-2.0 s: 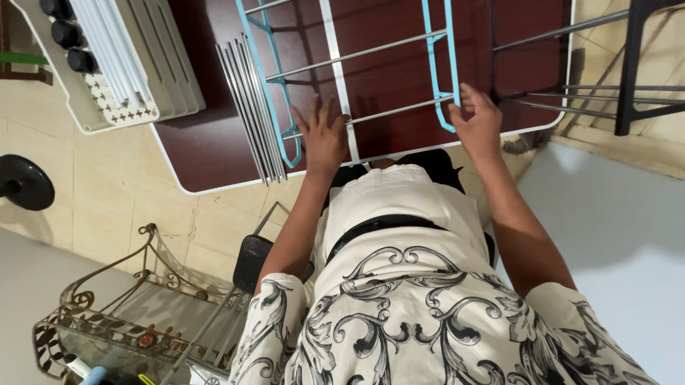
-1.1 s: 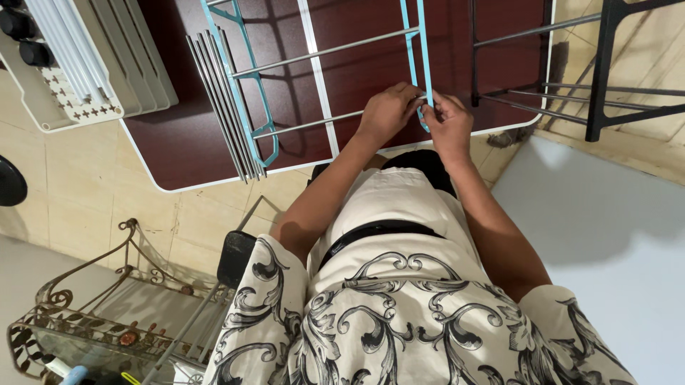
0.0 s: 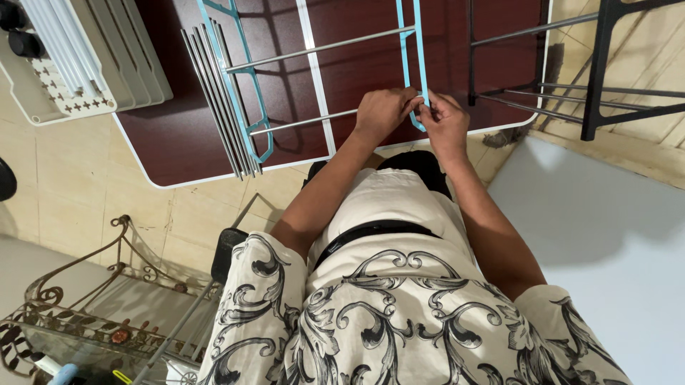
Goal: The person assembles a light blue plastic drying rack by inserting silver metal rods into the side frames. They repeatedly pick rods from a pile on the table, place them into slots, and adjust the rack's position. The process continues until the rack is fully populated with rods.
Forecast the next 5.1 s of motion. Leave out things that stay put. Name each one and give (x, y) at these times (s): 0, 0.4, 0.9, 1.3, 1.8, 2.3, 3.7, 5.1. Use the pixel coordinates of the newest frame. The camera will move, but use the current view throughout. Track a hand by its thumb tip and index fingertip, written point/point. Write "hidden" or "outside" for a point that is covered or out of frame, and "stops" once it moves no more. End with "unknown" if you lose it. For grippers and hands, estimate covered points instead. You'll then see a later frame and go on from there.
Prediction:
silver metal rod: (335, 115) (335, 116) (334, 113) (337, 111) (339, 115) (340, 112) (176, 129) (195, 112)
light blue plastic rack side frame: (410, 33) (410, 33) (412, 32) (412, 29) (395, 27) stops
left hand: (423, 100)/(409, 102) (424, 101)/(409, 102) (412, 102)/(406, 102) (401, 105)/(406, 99) (397, 108)/(409, 94) (293, 124)/(298, 105) (160, 182)/(153, 182) (199, 164)/(194, 161)
right hand: (421, 107)/(422, 87) (422, 107)/(424, 88) (421, 105)/(428, 84) (419, 105)/(422, 84) (427, 102)/(422, 93) (444, 99)/(436, 89) (209, 69)/(196, 67) (231, 70)/(200, 62)

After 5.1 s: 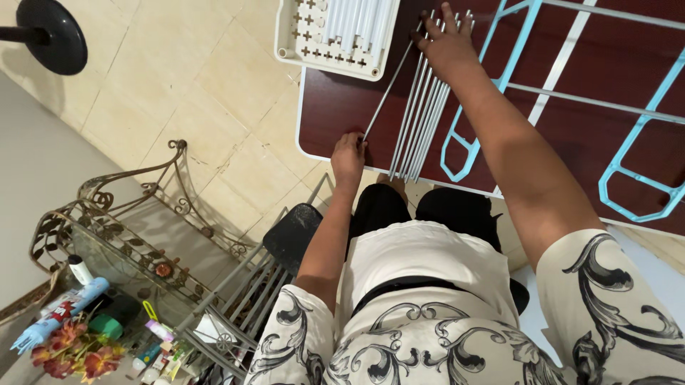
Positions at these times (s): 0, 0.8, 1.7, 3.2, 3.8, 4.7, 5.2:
silver metal rod: (389, 88) (383, 61) (323, 77) stops
silver metal rod: (597, 103) (597, 103) (597, 103) (527, 82) (530, 84) (513, 79) (507, 70)
left hand: (365, 142)/(361, 138) (369, 132)/(366, 121) (413, 118)/(417, 94) (418, 100)/(412, 67) (415, 104)/(412, 71) (438, 81)/(444, 67) (477, 73)/(483, 63)
right hand: (443, 54)/(412, 33) (435, 65)/(429, 28) (511, 114)/(519, 78) (428, 77)/(432, 68) (420, 78)/(425, 71) (496, 91)/(500, 76) (619, 100)/(627, 87)

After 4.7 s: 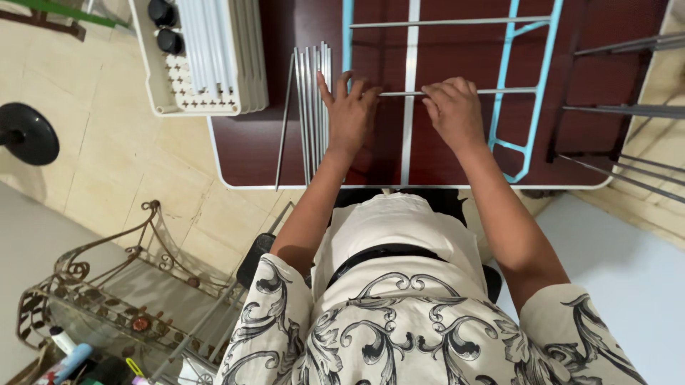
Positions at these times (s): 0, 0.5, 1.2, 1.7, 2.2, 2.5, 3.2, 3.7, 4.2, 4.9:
silver metal rod: (443, 92) (463, 84) (493, 67) (502, 64) (502, 64) (499, 64) (502, 60) (505, 64) (552, 71) (500, 105)
light blue plastic rack side frame: (531, 30) (531, 30) (581, 12) (581, 9) (571, 10) (566, 9) (569, 13) (540, 40) stops
left hand: (375, 100)/(377, 89) (407, 90)/(410, 82) (503, 79)/(503, 73) (547, 73)/(535, 76) (551, 73)/(534, 75) (553, 73)/(533, 75) (529, 83)/(531, 78) (523, 86)/(533, 77) (458, 80)/(483, 56) (424, 116)/(428, 107)
right hand: (424, 101)/(424, 89) (523, 94)/(525, 83) (547, 78)/(554, 64) (552, 81)/(556, 67) (551, 82)/(557, 66) (552, 83)/(557, 66) (561, 82)/(567, 64) (557, 78)/(563, 73) (616, 94)/(618, 84) (574, 80)/(573, 72)

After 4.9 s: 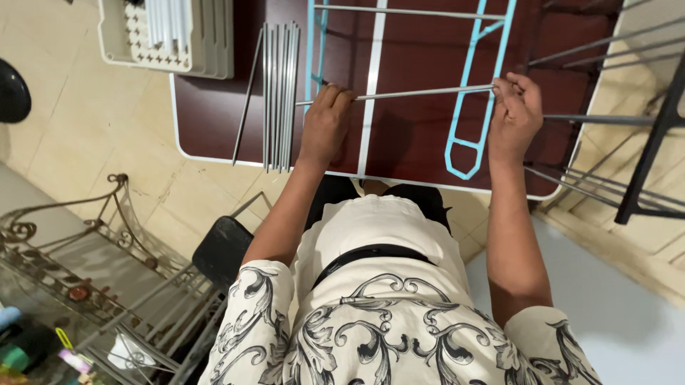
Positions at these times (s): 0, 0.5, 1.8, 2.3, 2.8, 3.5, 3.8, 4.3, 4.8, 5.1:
silver metal rod: (396, 94) (337, 99) (289, 106) (292, 106) (277, 93) (218, 98) stops
silver metal rod: (408, 12) (408, 12) (408, 12) (408, 12) (408, 12) (408, 12) (408, 12) (353, 21) stops
left hand: (349, 105)/(352, 96) (283, 132)/(276, 126) (239, 150)/(233, 148) (247, 147)/(241, 144) (233, 138)/(231, 136) (253, 89)/(251, 75) (263, 66)/(249, 41) (263, 48)/(249, 17) (258, 42)/(250, 12) (256, 42)/(247, 8)
right hand: (496, 88)/(494, 79) (404, 62)/(396, 55) (286, 73)/(278, 63) (277, 78)/(268, 56) (251, 71)/(242, 46) (300, 71)/(296, 47) (299, 50)/(295, 32) (279, 22)/(276, 5) (250, 11)/(249, 3) (249, 12)/(249, 2)

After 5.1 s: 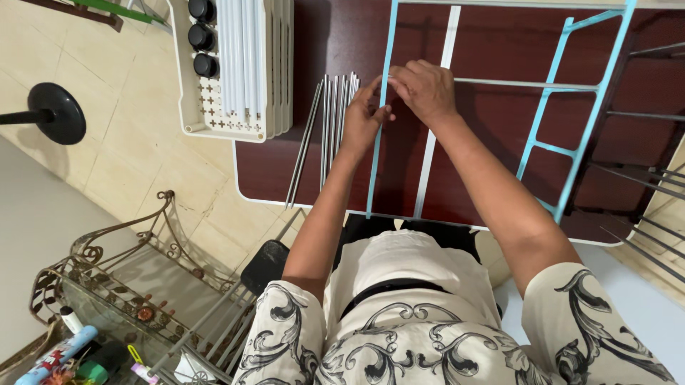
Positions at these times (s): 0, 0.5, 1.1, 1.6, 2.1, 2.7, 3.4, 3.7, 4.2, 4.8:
silver metal rod: (492, 82) (488, 82) (486, 82) (492, 77) (522, 62) (537, 46) (547, 40) (543, 43) (538, 46) (547, 58)
light blue plastic rack side frame: (573, 90) (573, 90) (573, 90) (573, 90) (588, 73) (603, 59) (600, 61) (597, 64) (603, 63) (596, 78)
left hand: (389, 108)/(382, 75) (386, 104)/(378, 75) (385, 82)/(386, 69) (387, 75)/(387, 67) (403, 63)/(411, 58) (564, 62)/(568, 48) (609, 58)/(583, 58) (610, 62)/(576, 62) (598, 63)/(579, 62) (545, 75)/(565, 57)
right hand: (390, 82)/(392, 74) (397, 81)/(397, 68) (417, 84)/(419, 71) (524, 84)/(526, 74) (588, 77)/(618, 55) (608, 63)/(617, 48) (603, 72)/(622, 46) (602, 74)/(618, 50) (608, 71)/(630, 49) (623, 72)/(625, 68)

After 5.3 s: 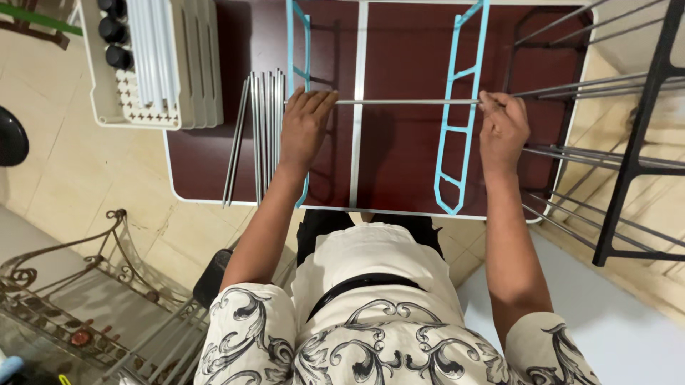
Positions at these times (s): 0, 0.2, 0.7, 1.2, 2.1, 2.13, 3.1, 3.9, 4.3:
silver metal rod: (383, 102) (364, 114) (292, 145) (241, 166) (248, 142) (248, 142) (236, 142) stops
left hand: (325, 104)/(334, 91) (312, 120)/(309, 117) (246, 172)/(240, 170) (215, 207)/(207, 205) (232, 190)/(226, 191) (232, 190)/(226, 191) (222, 183)/(221, 182) (288, 122)/(284, 107) (313, 86)/(299, 62)
right hand: (487, 103)/(478, 92) (463, 104)/(458, 97) (363, 107)/(360, 104) (276, 122)/(272, 113) (267, 96)/(261, 88) (267, 97)/(260, 89) (256, 100)/(249, 89) (321, 87)/(320, 67) (389, 66)/(393, 46)

